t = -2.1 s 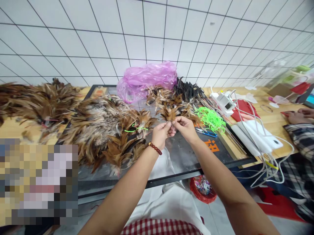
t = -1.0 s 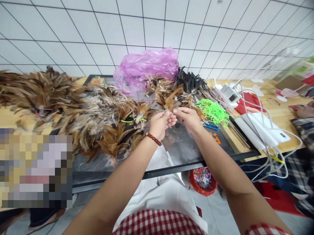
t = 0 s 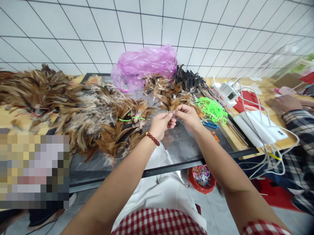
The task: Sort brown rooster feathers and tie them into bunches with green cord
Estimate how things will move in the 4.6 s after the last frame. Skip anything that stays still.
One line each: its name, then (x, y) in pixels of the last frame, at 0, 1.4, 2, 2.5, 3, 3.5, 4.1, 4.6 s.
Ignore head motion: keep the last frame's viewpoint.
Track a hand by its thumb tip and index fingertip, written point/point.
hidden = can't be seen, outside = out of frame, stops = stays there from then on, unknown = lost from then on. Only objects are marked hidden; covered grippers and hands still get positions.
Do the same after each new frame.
bunch of brown rooster feathers: (171, 106) (168, 107) (160, 108) (170, 108) (176, 119) (171, 116) (166, 116) (171, 116)
left hand: (174, 113)/(174, 117) (171, 112)/(172, 115) (165, 113)/(166, 115) (169, 115)/(167, 120) (177, 112)/(177, 116) (173, 108)/(174, 111) (171, 108)/(170, 115) (175, 112)/(174, 119)
right hand: (172, 112)/(175, 113) (168, 118)/(171, 101) (166, 120)/(155, 111) (170, 113)/(168, 116) (170, 117)/(173, 121) (168, 115)/(169, 122) (170, 118)/(164, 103) (174, 109)/(169, 109)

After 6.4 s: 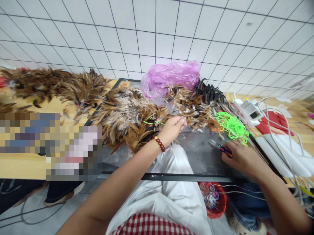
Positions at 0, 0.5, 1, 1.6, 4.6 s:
bunch of brown rooster feathers: (181, 126) (174, 126) (177, 128) (179, 129) (198, 134)
blue thread snips: (223, 149) (191, 124) (187, 124) (186, 126) (227, 152)
left hand: (185, 119)/(186, 126) (177, 120)/(178, 125) (183, 124)/(184, 128) (183, 126)/(184, 131) (200, 127)/(202, 133)
right hand: (222, 151)/(223, 150) (188, 124)/(189, 116) (189, 127)/(181, 125) (189, 127)/(185, 133) (206, 194)/(204, 198)

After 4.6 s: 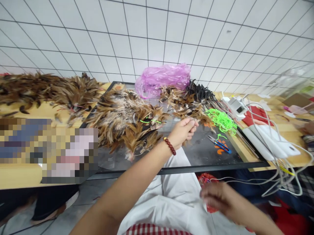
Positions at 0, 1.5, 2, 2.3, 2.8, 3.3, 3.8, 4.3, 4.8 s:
bunch of brown rooster feathers: (192, 128) (178, 127) (177, 129) (177, 128) (176, 127) (176, 132) (171, 128) (177, 127) (175, 129)
short piece of green cord: hidden hidden (210, 110) (233, 106) (228, 109) (189, 117) (180, 117) (181, 126) (181, 125)
left hand: (194, 121)/(195, 126) (184, 120)/(181, 127) (183, 120)/(181, 126) (183, 120)/(181, 126) (181, 118)/(179, 124) (184, 119)/(182, 125) (174, 115)/(174, 119) (182, 117)/(180, 124) (181, 119)/(179, 125)
right hand: (203, 181)/(202, 185) (221, 104)/(220, 104) (210, 113)/(208, 113) (235, 101)/(234, 102) (226, 101)/(228, 103) (192, 113)/(191, 114) (190, 120)/(187, 120) (184, 124)/(180, 120) (181, 128)/(181, 129)

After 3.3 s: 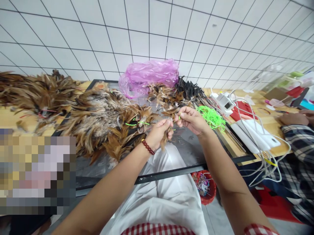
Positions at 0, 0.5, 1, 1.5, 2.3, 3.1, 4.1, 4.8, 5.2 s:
bunch of brown rooster feathers: (165, 134) (160, 130) (166, 129) (165, 131) (170, 139) (168, 135) (168, 129) (161, 126) (166, 128)
short piece of green cord: (178, 118) (169, 117) (171, 127) (171, 126) (174, 133) (173, 124) hidden (163, 118) (169, 124)
left hand: (173, 120)/(171, 126) (163, 116)/(162, 121) (171, 118)/(169, 125) (170, 120)/(168, 127) (182, 132)/(178, 138) (174, 124)/(174, 129) (170, 128)/(170, 132) (164, 117)/(165, 119) (168, 127)/(167, 131)
right hand: (180, 114)/(180, 114) (179, 121)/(176, 120) (173, 125)/(169, 120) (171, 129)/(171, 130) (174, 125)/(170, 128) (169, 126)/(165, 128) (174, 123)/(169, 122) (170, 121)/(169, 124) (172, 121)/(172, 124)

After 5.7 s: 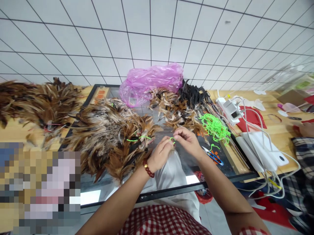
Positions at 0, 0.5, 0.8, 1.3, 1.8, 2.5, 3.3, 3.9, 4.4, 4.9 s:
bunch of brown rooster feathers: (171, 145) (171, 145) (169, 144) (170, 141) (173, 142) (169, 144) (166, 144) (172, 143) (173, 146) (172, 152)
short piece of green cord: (173, 139) (171, 135) (169, 136) (169, 135) (172, 139) (169, 140) (164, 137) (169, 139) stops
left hand: (171, 142)/(173, 150) (172, 139)/(173, 143) (171, 139)/(171, 139) (172, 140)/(172, 140) (173, 142)/(173, 141) (167, 139)/(170, 139) (160, 132)/(159, 134) (177, 144)/(171, 135) (171, 137)/(171, 137) (173, 141)/(171, 138)
right hand: (174, 138)/(174, 139) (174, 140)/(174, 142) (169, 147)/(171, 141) (173, 144)/(172, 143) (176, 143)/(177, 142) (173, 145)/(173, 140) (174, 143)/(173, 146) (176, 138)/(175, 139) (176, 140)/(175, 143) (178, 134)/(177, 137)

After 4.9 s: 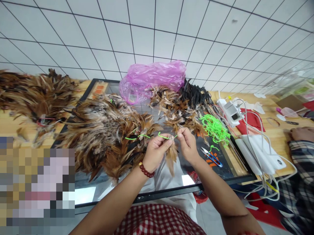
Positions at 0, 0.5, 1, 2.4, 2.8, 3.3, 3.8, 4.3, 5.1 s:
bunch of brown rooster feathers: (171, 152) (178, 144) (142, 138) (138, 140) stops
short piece of green cord: (167, 138) (161, 135) (140, 132) (139, 137) stops
single brown feather: hidden hidden hidden (179, 130) (168, 126) (169, 125) (171, 124) (164, 123) (170, 127)
left hand: (174, 141)/(172, 138) (172, 141)/(169, 137) (139, 139)/(142, 135) (174, 127)/(173, 127) (169, 128)/(169, 128) (166, 123)/(166, 126) (168, 125)/(168, 126) (166, 124)/(165, 124) (169, 126)/(169, 128)
right hand: (179, 134)/(178, 138) (176, 134)/(176, 133) (177, 132)/(177, 133) (181, 128)/(181, 130) (168, 124)/(168, 126) (172, 123)/(170, 123) (173, 125)/(172, 124) (168, 133)/(162, 125) (174, 125)/(172, 124)

